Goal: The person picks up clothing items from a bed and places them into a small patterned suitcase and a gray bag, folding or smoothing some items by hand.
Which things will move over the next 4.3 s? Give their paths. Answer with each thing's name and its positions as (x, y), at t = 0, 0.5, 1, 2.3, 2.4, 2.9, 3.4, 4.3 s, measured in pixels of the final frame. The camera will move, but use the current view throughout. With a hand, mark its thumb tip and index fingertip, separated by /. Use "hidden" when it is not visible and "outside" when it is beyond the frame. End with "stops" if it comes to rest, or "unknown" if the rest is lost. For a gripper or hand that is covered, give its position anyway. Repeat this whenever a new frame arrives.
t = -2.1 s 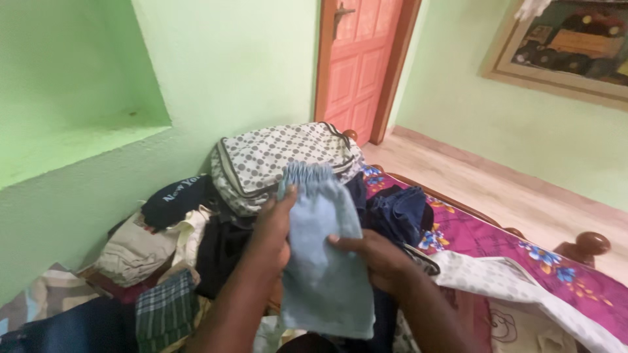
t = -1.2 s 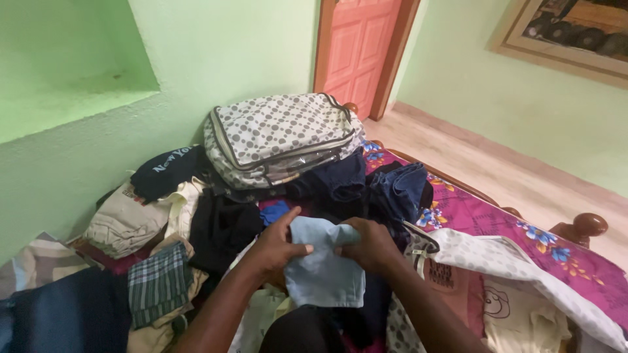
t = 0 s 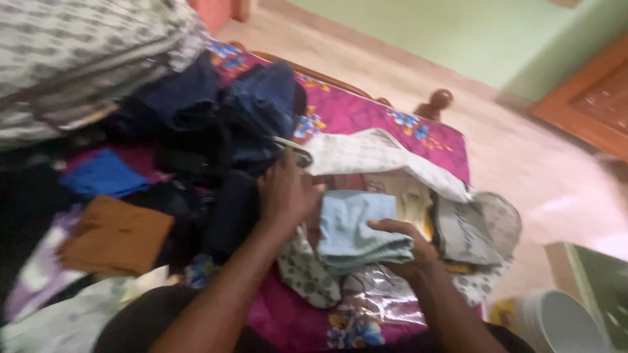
light blue denim shorts: (359, 230) (342, 212) (337, 205) (321, 204) stops
open polka-dot storage bag: (392, 216) (396, 215) (382, 217) (373, 192) stops
purple and white striped cloth: (44, 263) (44, 263) (44, 263) hidden hidden (5, 314) outside outside
folded rust-brown garment: (116, 237) (116, 237) (116, 237) (110, 234) (107, 237) (68, 250) (85, 255) (76, 285)
folded black jeans: (172, 211) (172, 211) (172, 211) (136, 198) (145, 195) (128, 205) (128, 216) (45, 172)
left hand: (318, 185)/(289, 147) (299, 170)/(297, 161) (310, 162)/(304, 159) (103, 231)/(70, 204) (101, 239)/(67, 213) outside (41, 265)/outside (76, 177)/(75, 150)
right hand: (377, 220)/(357, 218) (361, 196)/(350, 194) (353, 187)/(364, 175) (125, 226)/(134, 194) (120, 237)/(137, 203) (134, 212)/(153, 188) (132, 233)/(151, 214) (86, 157)/(105, 90)

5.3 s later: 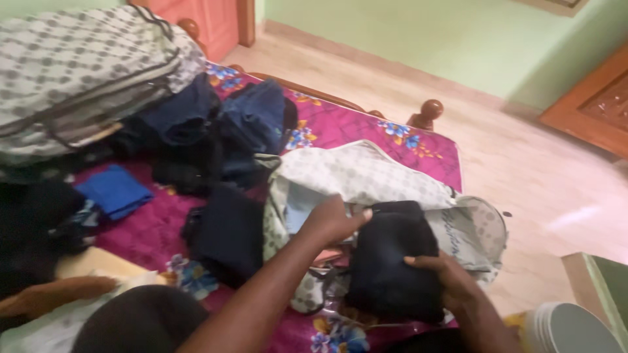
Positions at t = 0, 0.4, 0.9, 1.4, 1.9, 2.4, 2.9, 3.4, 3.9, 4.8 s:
open polka-dot storage bag: (378, 216) (384, 218) (384, 217) (384, 217) (382, 227) (321, 180) stops
folded rust-brown garment: (54, 294) (54, 294) (54, 294) (54, 294) (54, 294) (54, 294) (54, 294) (54, 294) (54, 294) (70, 297)
folded black jeans: (394, 260) (376, 256) (367, 264) (389, 214) (383, 224) (387, 216) (378, 216) stops
white shirt with small motifs: (44, 331) (44, 331) (44, 331) (44, 331) (44, 331) (44, 331) (44, 331) (44, 331) (44, 331) (82, 338)
black shirt with large letters: (69, 221) (69, 221) (69, 221) (69, 221) (69, 221) (69, 221) (69, 221) (69, 221) (69, 221) (109, 197)
left hand: (371, 214)/(342, 207) (371, 152)/(369, 151) (366, 188)/(369, 182) (386, 139)/(393, 138) (397, 176)/(415, 140) (345, 228)/(335, 197) (335, 271)/(337, 246) (321, 299)/(325, 268) (151, 253)/(143, 234) (52, 344)/(1, 303)
right hand: (410, 260)/(399, 246) (391, 249)/(377, 229) (371, 250)/(363, 226) (402, 219)/(408, 194) (398, 216)/(418, 183) (371, 207)/(389, 183) (347, 250)/(348, 237) (341, 299)/(319, 281) (316, 205)/(324, 192) (120, 212)/(125, 207)

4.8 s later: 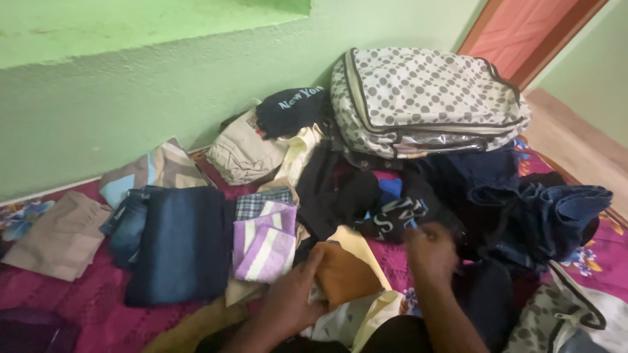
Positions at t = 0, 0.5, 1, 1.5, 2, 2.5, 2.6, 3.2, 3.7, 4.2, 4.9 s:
open polka-dot storage bag: (574, 319) (574, 319) (574, 319) (574, 319) (574, 319) (574, 319) (574, 319) (574, 319) (574, 319) (574, 319) outside
folded rust-brown garment: (345, 275) (260, 257) (176, 240) stops
white shirt with small motifs: (345, 319) (274, 292) (233, 271) stops
yellow shorts: (358, 247) (358, 247) (362, 248) (396, 214) (483, 199) (481, 273) (490, 279) (531, 343) (519, 325) outside outside
pale yellow collared shirt: (381, 314) (381, 314) (381, 314) (398, 270) (412, 287) stops
left hand: (328, 305)/(316, 249) (236, 279)/(236, 267) (341, 325)/(336, 286) (392, 276)/(371, 241) (422, 199)/(386, 184) (449, 264)/(443, 263) (450, 265)/(444, 263) (518, 313)/(514, 302) (538, 307)/(533, 296) outside outside
right hand: (402, 232)/(402, 227) (383, 266)/(385, 255) (370, 271)/(374, 271) (419, 225)/(405, 230) (540, 200)/(494, 188) (549, 251)/(486, 233) (595, 261)/(502, 236) (614, 337)/(567, 308) (569, 348)/(527, 336) outside outside

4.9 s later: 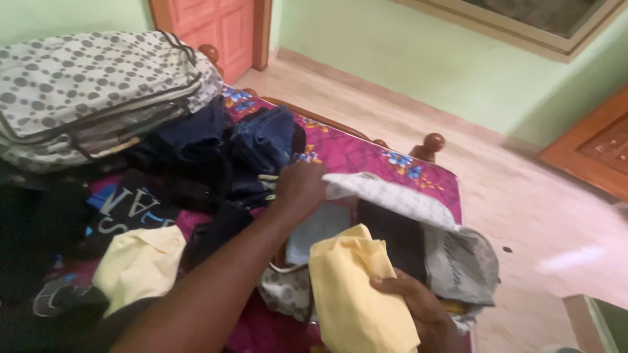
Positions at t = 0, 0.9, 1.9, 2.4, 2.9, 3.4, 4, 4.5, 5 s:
open polka-dot storage bag: (388, 245) (354, 225) (214, 222) stops
dark navy jeans with white stitching: (218, 235) (218, 235) (213, 255) (181, 240) (148, 253) (127, 264) (152, 252) (166, 237) (205, 227)
yellow shorts: (358, 292) (345, 247) (306, 241) stops
left hand: (325, 183)/(321, 181) (329, 210)/(331, 203) (208, 255)/(199, 249) (166, 232)/(166, 233) (61, 276)/(51, 281) (67, 296)/(53, 293) (58, 310)/(35, 295) (57, 310)/(40, 297) (74, 297)/(56, 288)
right hand: (380, 279)/(358, 266) (293, 242)/(303, 220) (195, 251)/(228, 248) (201, 224)/(188, 214) (230, 210)/(238, 203) (71, 295)/(113, 273) (245, 186)/(243, 179) (92, 280)/(106, 264) (320, 175)/(313, 165)

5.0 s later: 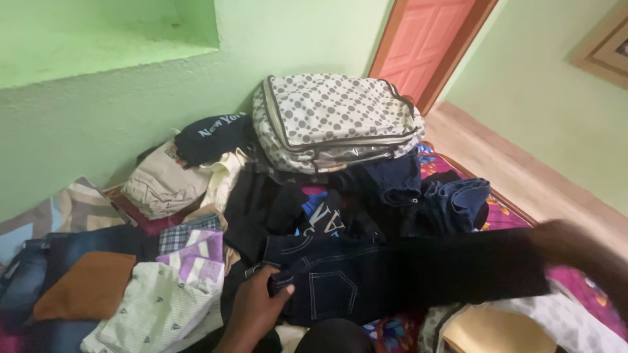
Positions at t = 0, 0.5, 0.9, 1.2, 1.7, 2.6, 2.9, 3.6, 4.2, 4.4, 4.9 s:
dark navy jeans with white stitching: (397, 273) (405, 277) (378, 274) (384, 274) (388, 275) (400, 278) (403, 278) (410, 273) (395, 263) (347, 266) (347, 266)
left hand: (291, 286)/(279, 270) (292, 312)/(306, 296) (270, 285)/(270, 271) (273, 254)/(267, 245) (274, 244)/(264, 237) (334, 293)/(326, 256) (300, 270)/(292, 246) (305, 241)/(303, 234) (377, 296)/(382, 252) (368, 252)/(372, 250) (317, 248)/(315, 240)
right hand: (514, 264)/(506, 249) (341, 290)/(333, 270) (380, 284)/(381, 278) (465, 272)/(471, 261) (496, 253)/(504, 240) (513, 244)/(515, 253) (512, 263)/(508, 254) (520, 257)/(520, 268) (491, 244)/(483, 240) (406, 222)/(401, 223) (368, 250)/(377, 248)

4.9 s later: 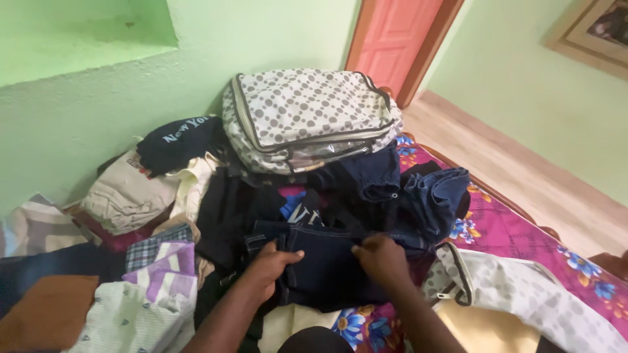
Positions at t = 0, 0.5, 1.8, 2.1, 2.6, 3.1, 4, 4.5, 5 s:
open polka-dot storage bag: (515, 304) (515, 304) (515, 304) (515, 304) (515, 304) (515, 304) outside outside outside
dark navy jeans with white stitching: (334, 267) (343, 270) (297, 261) (296, 263) (340, 274) outside outside outside outside
left hand: (302, 249)/(300, 242) (314, 257)/(311, 247) (269, 252)/(248, 240) (253, 231)/(247, 240) (332, 272)/(334, 230) (577, 342)/(556, 321) outside outside outside
right hand: (355, 249)/(365, 246) (381, 268)/(407, 247) (309, 265)/(323, 264) (301, 278)/(308, 281) (362, 292)/(353, 262) outside outside outside outside

